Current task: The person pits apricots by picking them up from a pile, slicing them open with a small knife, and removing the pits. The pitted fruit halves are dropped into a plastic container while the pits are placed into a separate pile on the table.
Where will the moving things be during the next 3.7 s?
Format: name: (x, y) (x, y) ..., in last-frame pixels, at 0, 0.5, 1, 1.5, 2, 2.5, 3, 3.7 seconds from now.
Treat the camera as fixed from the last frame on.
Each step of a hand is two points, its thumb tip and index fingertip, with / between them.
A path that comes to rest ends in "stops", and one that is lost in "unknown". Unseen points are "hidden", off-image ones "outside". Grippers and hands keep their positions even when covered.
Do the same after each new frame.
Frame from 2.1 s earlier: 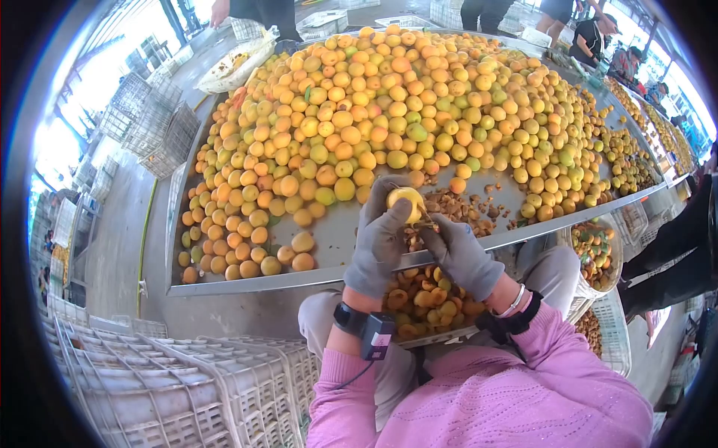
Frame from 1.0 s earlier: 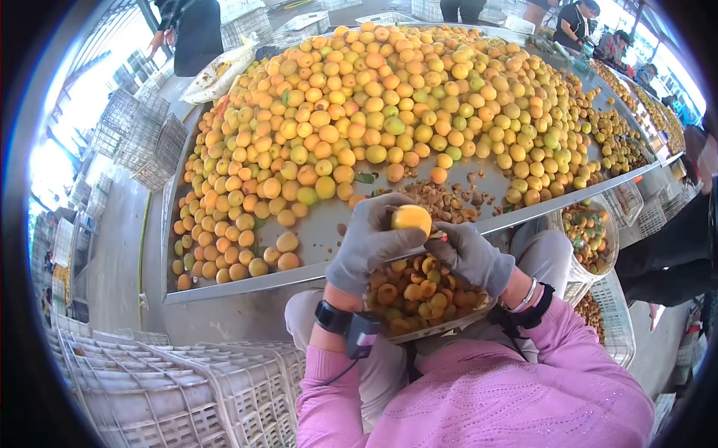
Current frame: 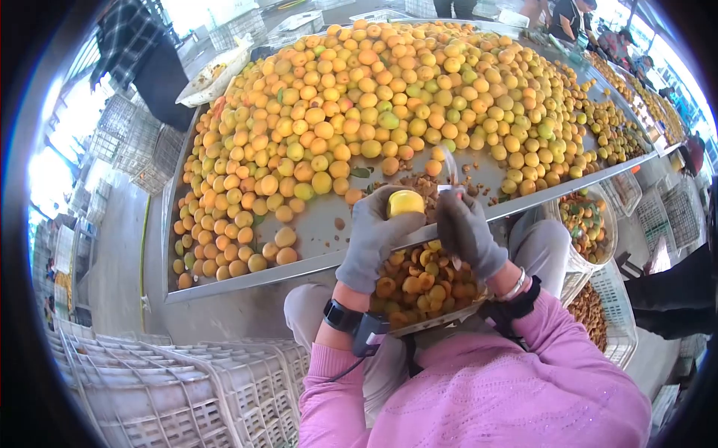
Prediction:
small curved knife with red handle: (451, 188) (443, 174) (455, 172) (448, 202) (453, 145) (405, 158) (425, 142) (418, 119)
orange-yellow apricot: (406, 205) (429, 207) (437, 216) (434, 234) (399, 222) (397, 221) (395, 210) hidden
left hand: (421, 214)/(413, 195) (432, 210)/(421, 189) (427, 210)/(433, 220) (439, 233)/(431, 221) (402, 209)/(406, 205) (386, 194)/(401, 199) (382, 186)/(394, 196) (394, 177)/(393, 177)
right hand: (441, 199)/(434, 206) (436, 178)/(428, 189) (436, 180)/(432, 182) (434, 208)/(428, 204) (430, 141)/(419, 158) (384, 151)/(381, 157) (406, 138)/(407, 152) (410, 121)/(411, 120)

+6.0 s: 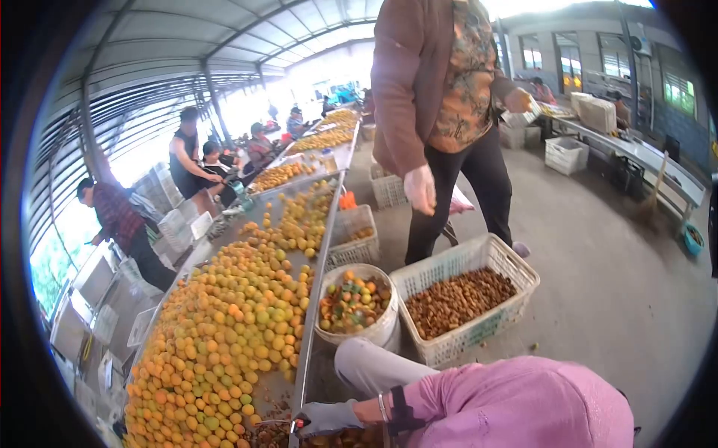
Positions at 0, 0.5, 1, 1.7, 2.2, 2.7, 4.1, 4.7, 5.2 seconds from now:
small curved knife with red handle: hidden outside outside outside outside outside outside outside (229, 432)

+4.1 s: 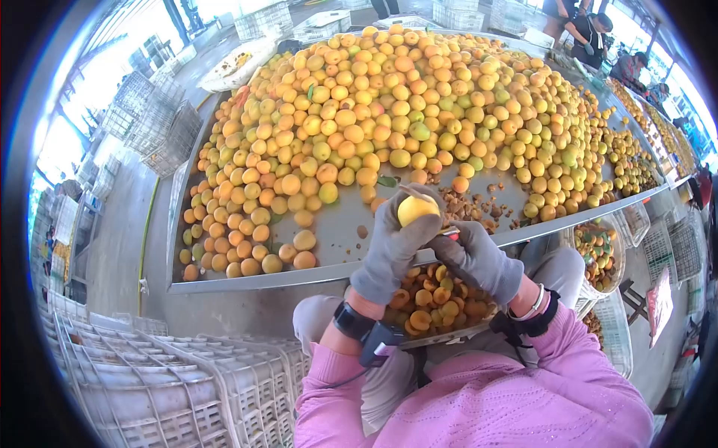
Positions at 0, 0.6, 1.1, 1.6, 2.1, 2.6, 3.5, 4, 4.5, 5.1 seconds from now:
small curved knife with red handle: (448, 232) (462, 232) (474, 176) (472, 190) (440, 217) (503, 222) (516, 163) (470, 161) (485, 134) (584, 230)
greenish-yellow apricot: (417, 212) (429, 213) (441, 201) (443, 207) (465, 231) (482, 250) (450, 235) (441, 234) (416, 206) (387, 206)
left hand: (436, 220)/(440, 204) (449, 224)/(444, 198) (460, 211)/(435, 182) (446, 209)/(449, 201) (434, 212)/(450, 225) (482, 263)/(482, 246) (445, 218)/(458, 215) (436, 209)/(442, 222) (423, 210)/(424, 196) (406, 209)/(404, 199)
right hand: (432, 244)/(421, 246) (448, 241)/(451, 262) (464, 177)/(453, 180) (449, 185)/(453, 196) (432, 217)/(448, 215) (487, 225)/(481, 226) (495, 153)/(481, 171) (445, 161)/(441, 178) (464, 129)/(459, 147) (571, 222)/(561, 235)

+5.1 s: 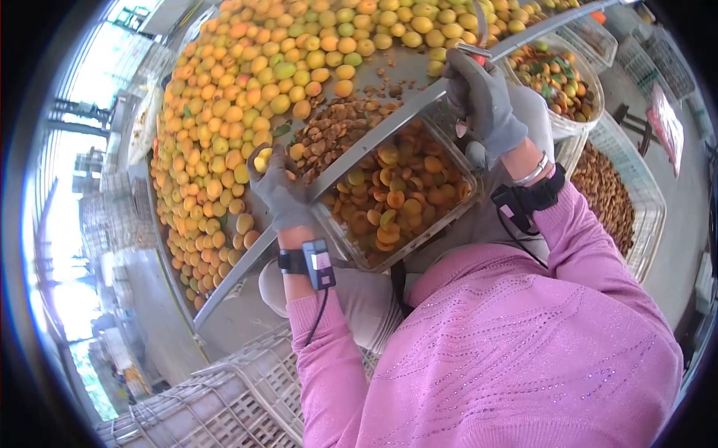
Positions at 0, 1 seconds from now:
small curved knife with red handle: (477, 54) (504, 72)
left hand: (281, 151)/(275, 144) (371, 192)/(361, 181)
right hand: (451, 54)/(450, 75) (486, 67)/(480, 84)

